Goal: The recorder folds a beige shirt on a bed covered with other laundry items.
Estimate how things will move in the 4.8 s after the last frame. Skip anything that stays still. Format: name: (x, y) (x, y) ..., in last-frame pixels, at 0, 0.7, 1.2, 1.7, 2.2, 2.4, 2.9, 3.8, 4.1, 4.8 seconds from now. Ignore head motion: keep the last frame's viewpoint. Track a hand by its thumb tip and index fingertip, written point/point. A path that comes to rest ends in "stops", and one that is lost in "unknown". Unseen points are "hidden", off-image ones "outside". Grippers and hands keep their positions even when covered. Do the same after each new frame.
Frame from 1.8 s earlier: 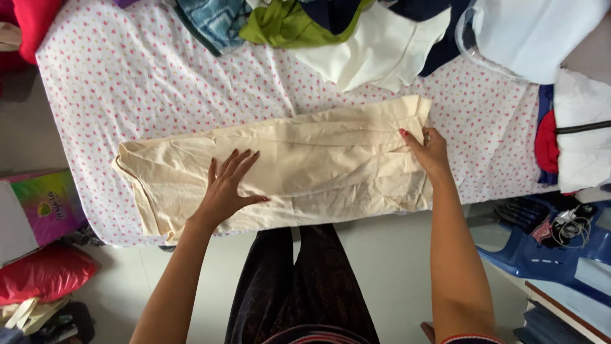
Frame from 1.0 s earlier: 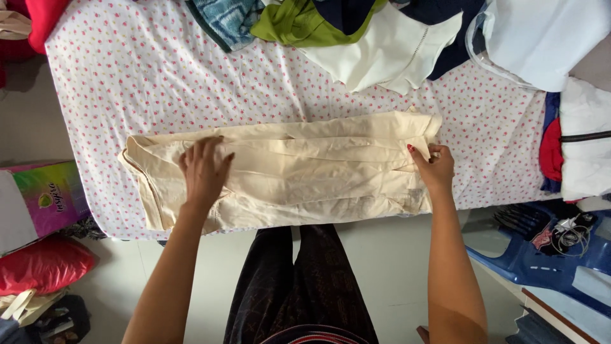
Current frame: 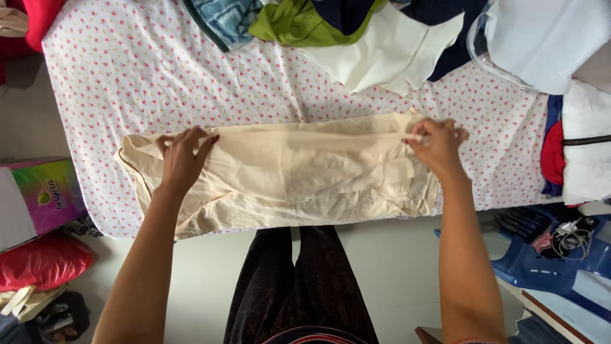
beige collared shirt: (284, 175) (297, 178) (303, 180) (309, 181) (290, 182) (304, 176) (300, 184) (302, 182) (293, 188) (307, 193)
left hand: (214, 140)/(206, 139) (390, 154)/(390, 122) (402, 139)/(391, 121) (311, 158)/(298, 133) (216, 164)/(201, 142) (182, 143)/(174, 135) (172, 137)/(153, 122) (288, 211)/(281, 188) (268, 201)/(247, 188) (275, 259)/(271, 251)
right hand: (407, 143)/(412, 137) (411, 147)/(420, 132) (418, 140)/(423, 136) (354, 156)/(363, 130) (357, 153)/(363, 129) (352, 153)/(359, 129) (260, 192)/(270, 172) (401, 183)/(415, 168) (401, 192)/(408, 181) (421, 234)/(423, 217)

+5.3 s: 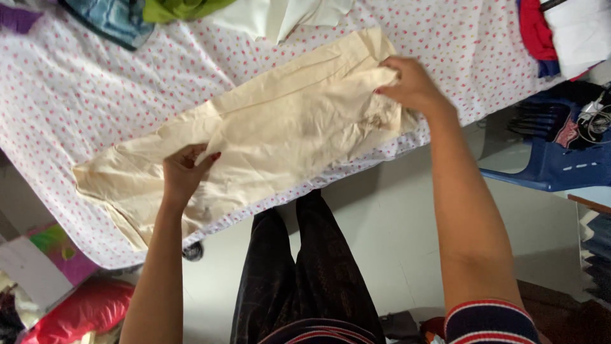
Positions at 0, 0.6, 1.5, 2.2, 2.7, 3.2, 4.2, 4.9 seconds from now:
beige collared shirt: (258, 145) (254, 144) (245, 138) (246, 149) (240, 152) (241, 156) (239, 155) (234, 154)
left hand: (216, 157)/(213, 147) (263, 207)/(246, 174) (260, 194)/(263, 169) (225, 214)/(214, 183) (188, 229)/(192, 203) (189, 241)/(181, 215) (225, 191)/(209, 160) (121, 211)/(120, 208)
right hand: (376, 96)/(379, 72) (382, 123)/(399, 114) (319, 120)/(318, 99) (287, 133)/(285, 108) (225, 160)/(213, 136) (225, 149)/(216, 133) (327, 128)/(338, 105) (223, 149)/(221, 124)

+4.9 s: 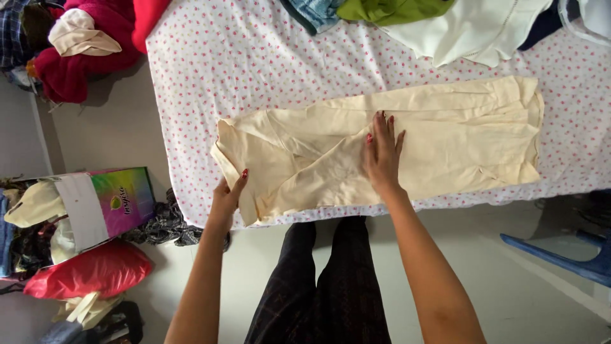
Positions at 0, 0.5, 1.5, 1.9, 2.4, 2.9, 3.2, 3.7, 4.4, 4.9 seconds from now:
beige collared shirt: (377, 148) (438, 136) (464, 142) (449, 139) (478, 137) (461, 133) (443, 131) (451, 131) (453, 134) (454, 139)
left hand: (243, 177)/(233, 174) (374, 150)/(371, 138) (439, 98)/(432, 88) (471, 94)/(461, 87) (525, 83)/(536, 65) (459, 183)/(491, 159) (430, 197)/(461, 166) (450, 146)/(465, 128) (484, 114)/(510, 87) (405, 145)/(427, 131)
right hand: (368, 141)/(377, 116) (478, 118)/(451, 99) (540, 133)/(558, 114) (507, 133)/(519, 130) (516, 136)/(538, 124) (510, 176)/(517, 177) (492, 158)/(485, 167) (511, 165)/(516, 164) (463, 137)/(494, 140) (416, 152)/(444, 155)

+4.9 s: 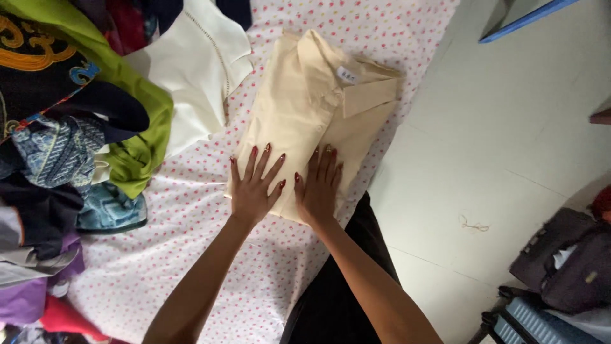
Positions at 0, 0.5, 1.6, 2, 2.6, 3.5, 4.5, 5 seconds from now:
beige collared shirt: (310, 129) (293, 137) (499, 9) hidden hidden hidden hidden hidden
left hand: (282, 182)/(282, 155) (267, 127)/(234, 100) outside unknown
right hand: (295, 176)/(317, 150) (317, 156)/(345, 136) outside unknown

